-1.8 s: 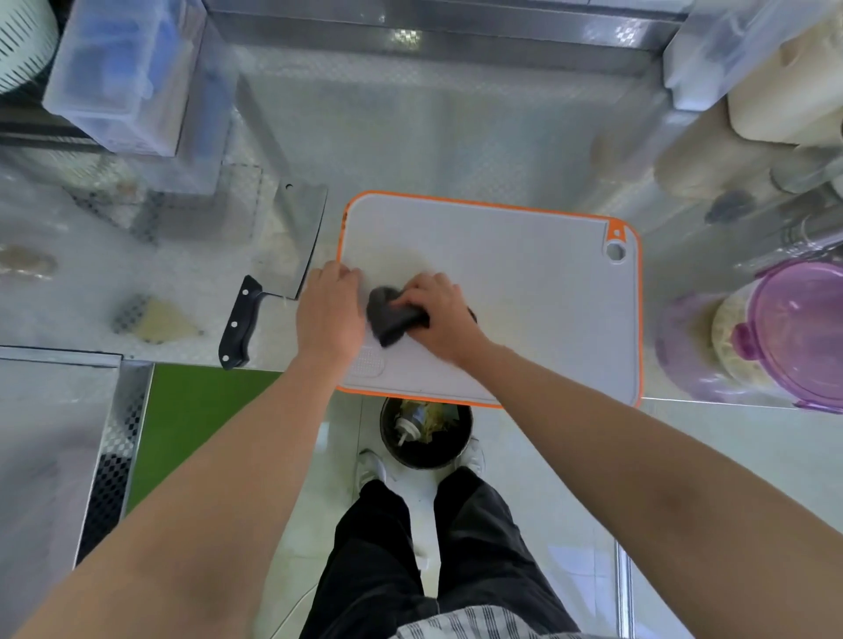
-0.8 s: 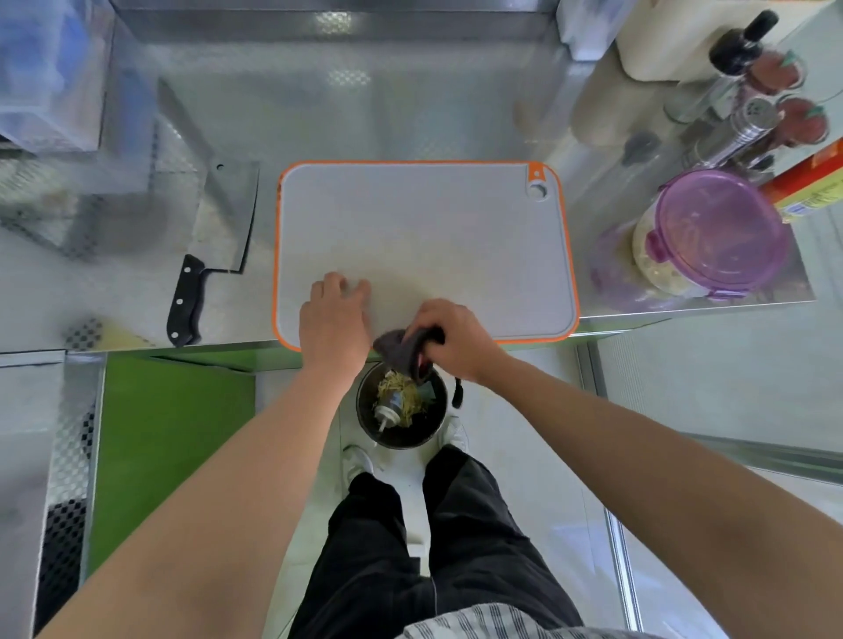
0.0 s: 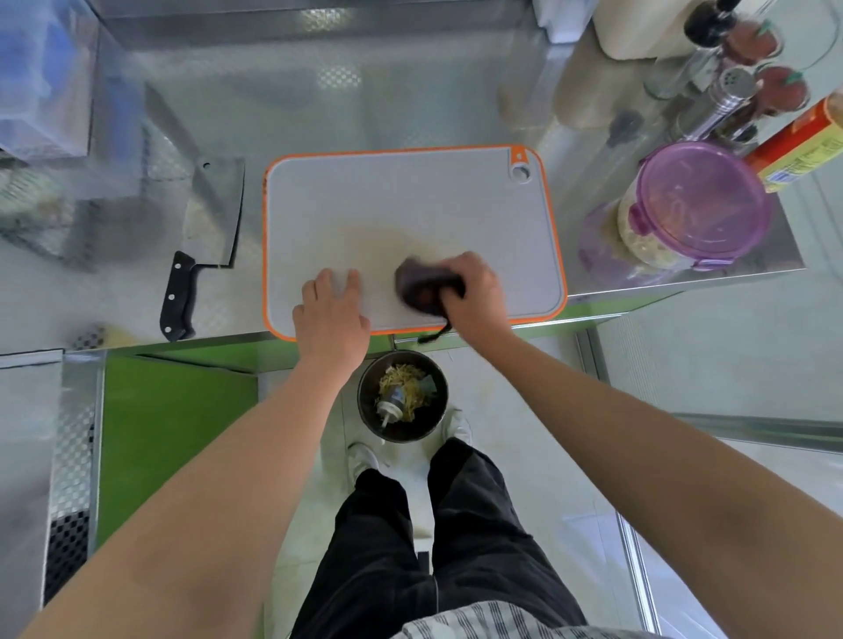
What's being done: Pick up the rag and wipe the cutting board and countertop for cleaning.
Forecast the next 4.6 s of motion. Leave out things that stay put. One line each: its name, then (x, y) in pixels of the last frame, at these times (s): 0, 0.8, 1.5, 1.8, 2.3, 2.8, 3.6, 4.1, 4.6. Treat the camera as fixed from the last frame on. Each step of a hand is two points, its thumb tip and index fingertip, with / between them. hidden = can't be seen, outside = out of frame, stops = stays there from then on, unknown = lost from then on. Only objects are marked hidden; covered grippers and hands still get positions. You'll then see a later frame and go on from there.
grey and rust-red rag: (427, 286) (452, 265) (451, 248) (427, 305) (434, 262) (393, 318) (378, 315) (395, 320) (512, 217)
left hand: (355, 310)/(349, 267) (400, 335)/(379, 272) (402, 333)/(376, 269) (377, 340)/(362, 272) (346, 327)/(341, 284) (314, 318)/(326, 284) (325, 320)/(327, 286) (323, 304)/(332, 279) (432, 290)/(430, 247)
right hand: (452, 292)/(434, 271) (431, 282)/(464, 238) (465, 270)/(441, 239) (447, 309)/(413, 288) (444, 272)/(442, 248) (409, 339)/(379, 330) (396, 309)/(373, 307) (411, 297)/(388, 307) (540, 225)/(515, 204)

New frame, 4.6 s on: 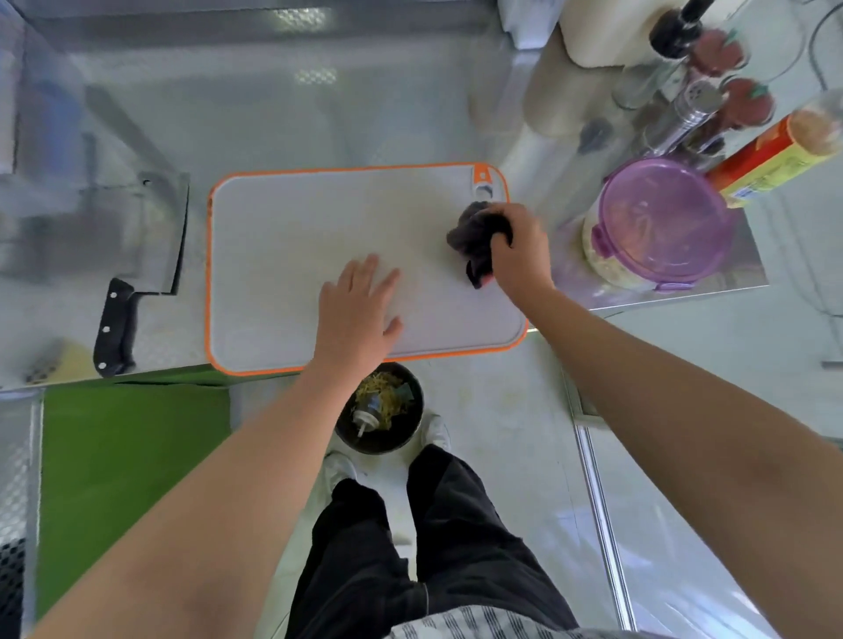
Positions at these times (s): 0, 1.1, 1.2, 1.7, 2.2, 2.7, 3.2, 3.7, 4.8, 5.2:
grey and rust-red rag: (478, 238) (462, 348) (450, 399) (380, 389) (378, 407) (408, 362) (440, 326) (450, 332) (604, 333) (638, 300)
grey cutting board with orange rim: (365, 267) (367, 263) (368, 263) (378, 260) (376, 260) (373, 250) (370, 234) (362, 211) (351, 130) (351, 130)
round food container with purple lid: (657, 225) (657, 225) (657, 225) (657, 225) (657, 225) (657, 225) (657, 225) (657, 225) (658, 224) (638, 212)
left hand: (396, 314)/(394, 268) (399, 359)/(380, 289) (389, 364)/(378, 295) (312, 377)/(297, 313) (285, 377)/(283, 323) (291, 361)/(303, 331) (343, 334)/(337, 296) (351, 290)/(343, 289) (538, 251)/(538, 253) (604, 246)/(599, 247)
right hand: (506, 248)/(481, 224) (487, 351)/(462, 338) (467, 372)/(439, 367) (403, 366)/(368, 353) (391, 382)/(378, 395) (419, 341)/(413, 353) (419, 287)/(439, 304) (440, 298)/(451, 308) (650, 253)/(595, 297) (662, 258)/(648, 274)

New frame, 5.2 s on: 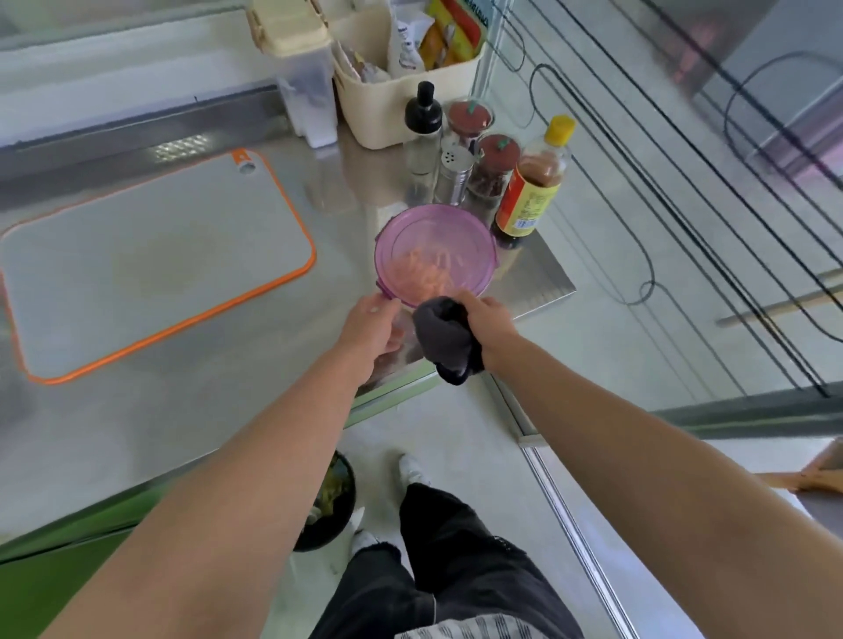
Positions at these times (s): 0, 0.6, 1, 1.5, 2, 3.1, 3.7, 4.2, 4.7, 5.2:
grey and rust-red rag: (448, 337) (403, 248) (401, 293) (387, 330) (344, 335) (326, 338) (201, 447) (266, 403) (230, 421) (138, 411)
round food container with purple lid: (435, 258) (359, 188) stops
left hand: (397, 300)/(397, 301) (345, 251)/(354, 245) (307, 347)/(295, 317) (303, 384)/(256, 348) (280, 378)/(253, 353) (224, 440)/(175, 400) (156, 472)/(119, 427) (179, 458)/(146, 427) (157, 472)/(147, 437) (46, 536)/(46, 509)
right hand: (450, 297)/(452, 311) (413, 229)/(407, 226) (416, 309)/(408, 283) (402, 355)/(386, 326) (368, 347)/(344, 328) (339, 359)/(330, 335) (231, 448)/(203, 441) (297, 417)/(273, 401) (254, 417)/(230, 408) (167, 419)/(146, 402)

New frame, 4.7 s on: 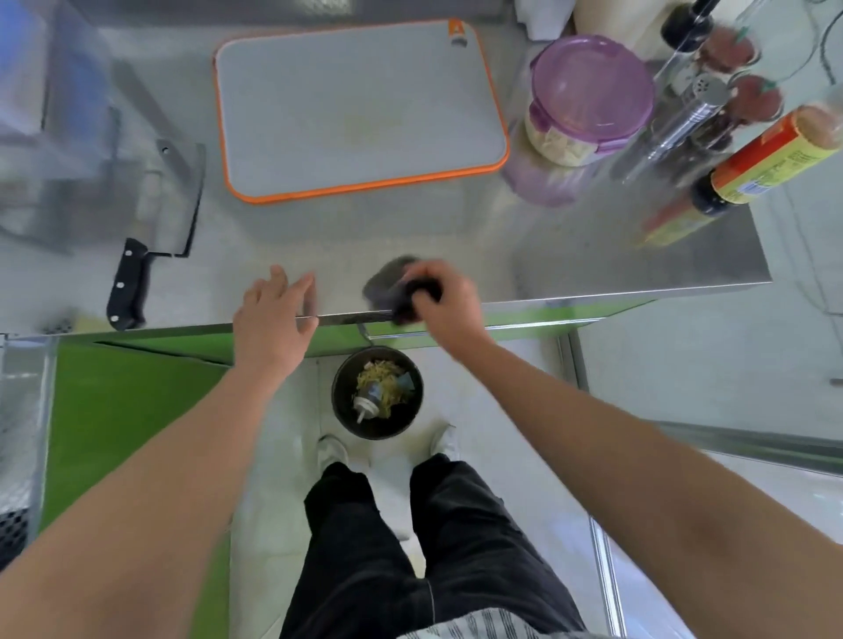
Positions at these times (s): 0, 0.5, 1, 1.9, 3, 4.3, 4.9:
grey and rust-red rag: (400, 290) (319, 252) (249, 258) (165, 226) (330, 379) (325, 387) (389, 398)
cleaver with black handle: (158, 227) (158, 227) (158, 227) (117, 227) (351, 388) (320, 431) (326, 447)
left hand: (312, 315)/(309, 281) (217, 333)/(221, 311) (140, 317)/(136, 287) (73, 295)/(74, 288) (289, 458)/(294, 458) (275, 486)/(258, 482) (272, 518)/(263, 512)
right hand: (422, 294)/(405, 277) (342, 268)/(327, 246) (271, 257)/(255, 240) (197, 237)/(167, 230) (369, 398)/(333, 372) (358, 400)/(324, 371) (405, 401)/(397, 376)

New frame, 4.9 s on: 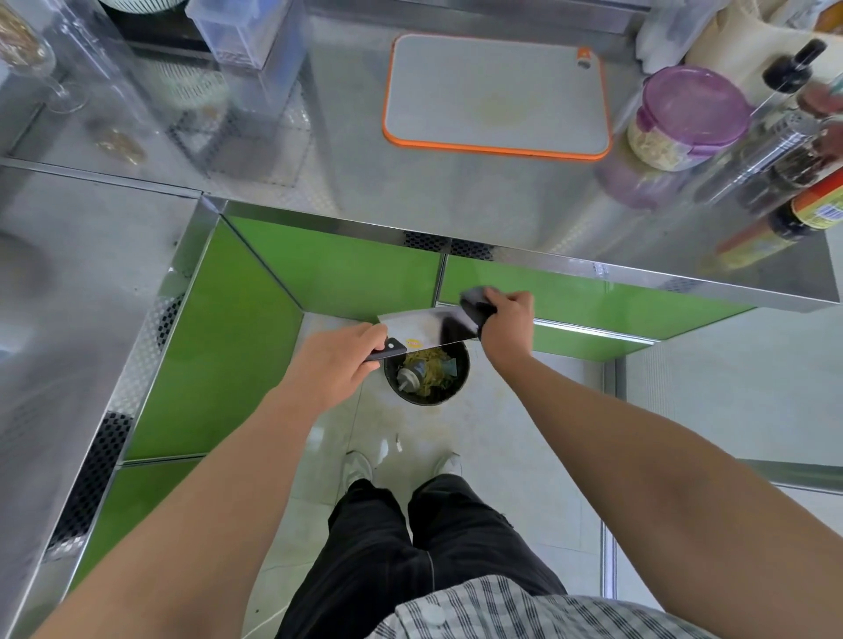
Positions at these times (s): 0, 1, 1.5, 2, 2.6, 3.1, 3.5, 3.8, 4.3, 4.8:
grey and rust-red rag: (477, 308) (513, 374) (489, 369) (472, 301) (437, 181) (435, 155) (375, 125) (340, 130) (345, 209) (442, 260)
cleaver with black handle: (419, 331) (404, 305) (398, 243) (425, 167) (469, 108) stops
left hand: (375, 356)/(372, 346) (367, 347)/(360, 338) (398, 281)/(412, 280) (433, 205)/(432, 201) (378, 160)/(383, 161) (344, 173)/(346, 176) (293, 180)/(291, 168) (278, 176)/(282, 167) (299, 205)/(305, 202) (408, 249)/(402, 284)
right hand: (491, 312)/(487, 294) (519, 357)/(522, 358) (458, 308)/(460, 334) (446, 246)/(441, 263) (448, 143)/(446, 154) (432, 147)/(439, 142) (390, 134)/(387, 113) (353, 132)/(348, 118) (362, 193)/(337, 200) (453, 227)/(447, 231)

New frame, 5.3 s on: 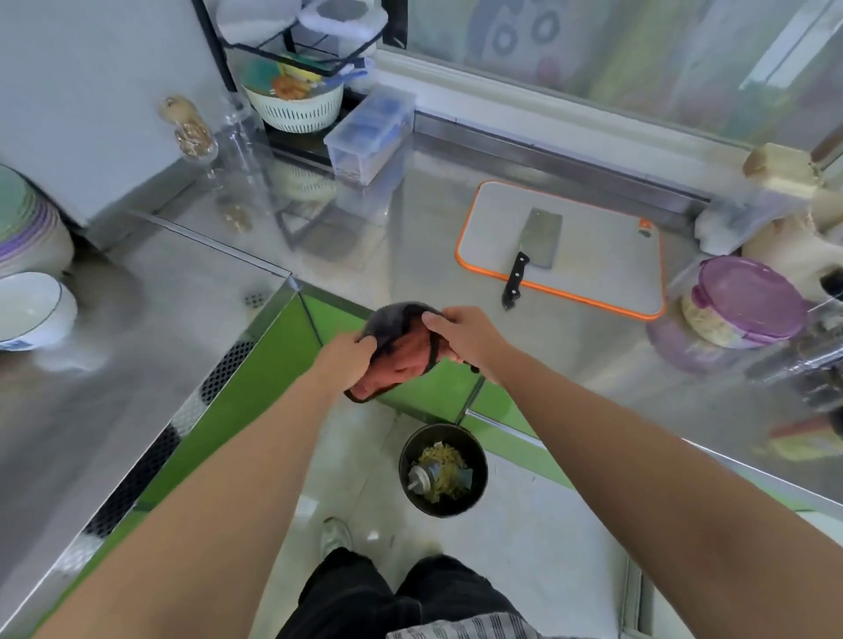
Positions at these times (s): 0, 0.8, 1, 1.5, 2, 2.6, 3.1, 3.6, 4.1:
grey and rust-red rag: (398, 349) (442, 432) (446, 428) (431, 404) (288, 274) (78, 42) outside outside outside
left hand: (368, 340)/(375, 353) (439, 381)/(442, 364) (434, 376)/(427, 377) (409, 341)/(408, 350) (265, 180)/(272, 220) outside outside outside outside
right hand: (425, 318)/(437, 337) (452, 375)/(446, 376) (469, 391)/(461, 376) (429, 334)/(435, 344) (272, 168)/(275, 185) outside outside outside outside

